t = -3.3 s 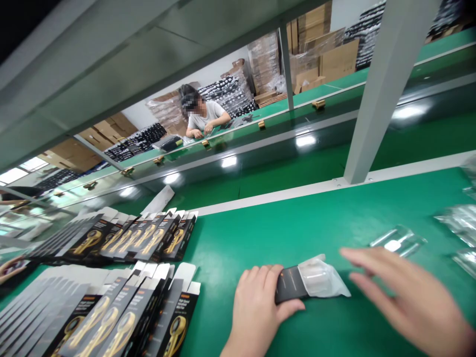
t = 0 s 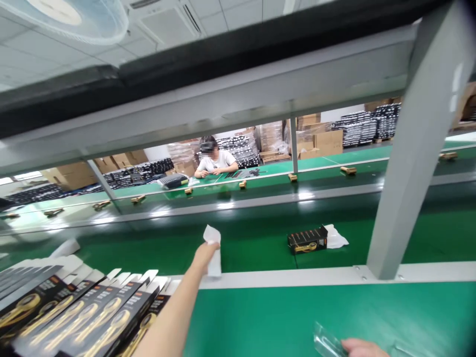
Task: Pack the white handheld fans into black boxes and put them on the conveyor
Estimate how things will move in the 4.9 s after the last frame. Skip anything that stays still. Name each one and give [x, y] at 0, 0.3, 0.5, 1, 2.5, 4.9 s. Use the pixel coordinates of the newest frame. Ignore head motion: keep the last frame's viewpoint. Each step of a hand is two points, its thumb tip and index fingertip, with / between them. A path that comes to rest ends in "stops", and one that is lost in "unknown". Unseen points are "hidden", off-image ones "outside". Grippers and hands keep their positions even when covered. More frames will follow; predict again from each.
white fan in sleeve: [213, 250] [278, 323] outside outside outside [310, 255]
clear plastic tray: hidden [351, 345] [361, 346] outside outside hidden
black fan box: outside outside outside outside outside [291, 253]
left hand: [220, 240]/[219, 243] [274, 291]/[282, 304] outside/[318, 349] outside/[320, 356] outside [249, 295]/[243, 269]

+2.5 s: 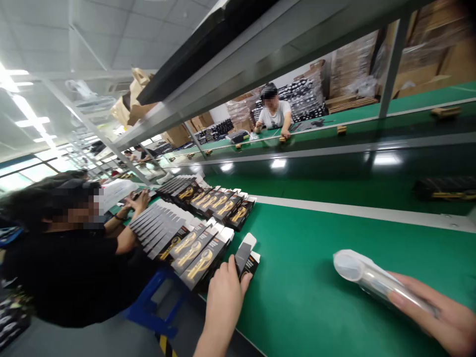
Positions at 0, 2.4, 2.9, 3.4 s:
white fan in sleeve: [376, 281] [375, 179] hidden hidden
black fan box: [245, 260] [348, 190] [348, 190] hidden
left hand: [244, 271]/[233, 258] [306, 199]/[302, 186] [152, 269]/[160, 266] [166, 261]/[181, 258]

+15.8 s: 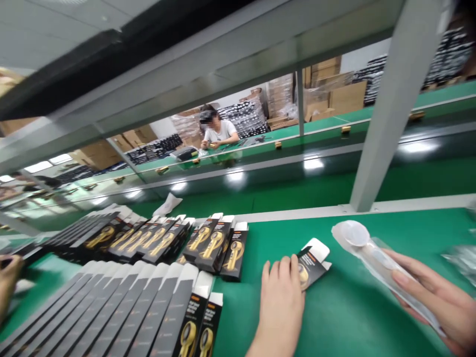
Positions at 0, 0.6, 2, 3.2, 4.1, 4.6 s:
clear plastic tray: [394, 275] [420, 306] hidden hidden hidden hidden
white fan in sleeve: [378, 261] [398, 295] [322, 201] [391, 185] stops
black fan box: [309, 267] [331, 275] [297, 191] [324, 184] stops
clear plastic tray: hidden hidden hidden [424, 250] [348, 270] [350, 269]
left hand: [302, 293]/[298, 259] [332, 300]/[316, 266] [302, 257]/[304, 242] [304, 256]/[308, 255] [345, 291]/[328, 241] [352, 284]/[330, 240]
right hand: [395, 272]/[383, 254] [424, 299]/[397, 279] [313, 197]/[313, 201] [426, 242]/[413, 228] [371, 284]/[374, 290] [368, 288]/[366, 292]

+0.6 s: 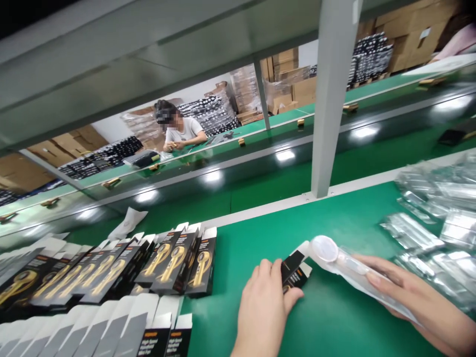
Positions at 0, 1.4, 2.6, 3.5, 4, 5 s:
white fan in sleeve: [351, 270] [288, 193] [340, 172] stops
black fan box: [293, 271] [256, 190] [271, 184] stops
clear plastic tray: hidden hidden [366, 226] [310, 259] [312, 258] [300, 251]
left hand: [298, 293]/[283, 262] [269, 256]/[270, 240] [272, 253]/[277, 251] [310, 279]/[291, 235] [314, 272]/[293, 233] [345, 246]/[339, 221]
right hand: [368, 272]/[349, 257] [277, 193]/[278, 196] [367, 220]/[358, 208] [328, 269]/[332, 272] [327, 272]/[326, 276] unknown

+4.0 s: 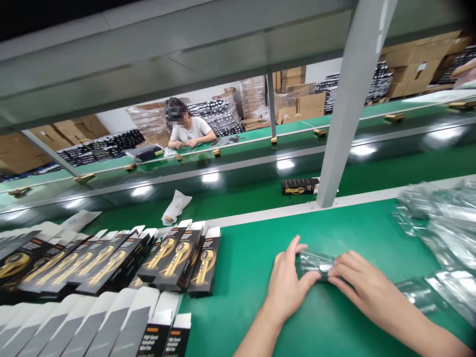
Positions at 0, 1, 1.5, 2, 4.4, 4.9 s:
white fan in sleeve: [176, 206] [176, 206] hidden hidden [305, 251] [341, 287]
black fan box: [205, 263] [205, 263] [205, 263] [205, 263] [231, 251] [282, 283]
clear plastic tray: [318, 265] [302, 259] [297, 257] hidden [315, 254] [351, 284]
left hand: [320, 279]/[300, 238] [351, 255]/[346, 231] unknown

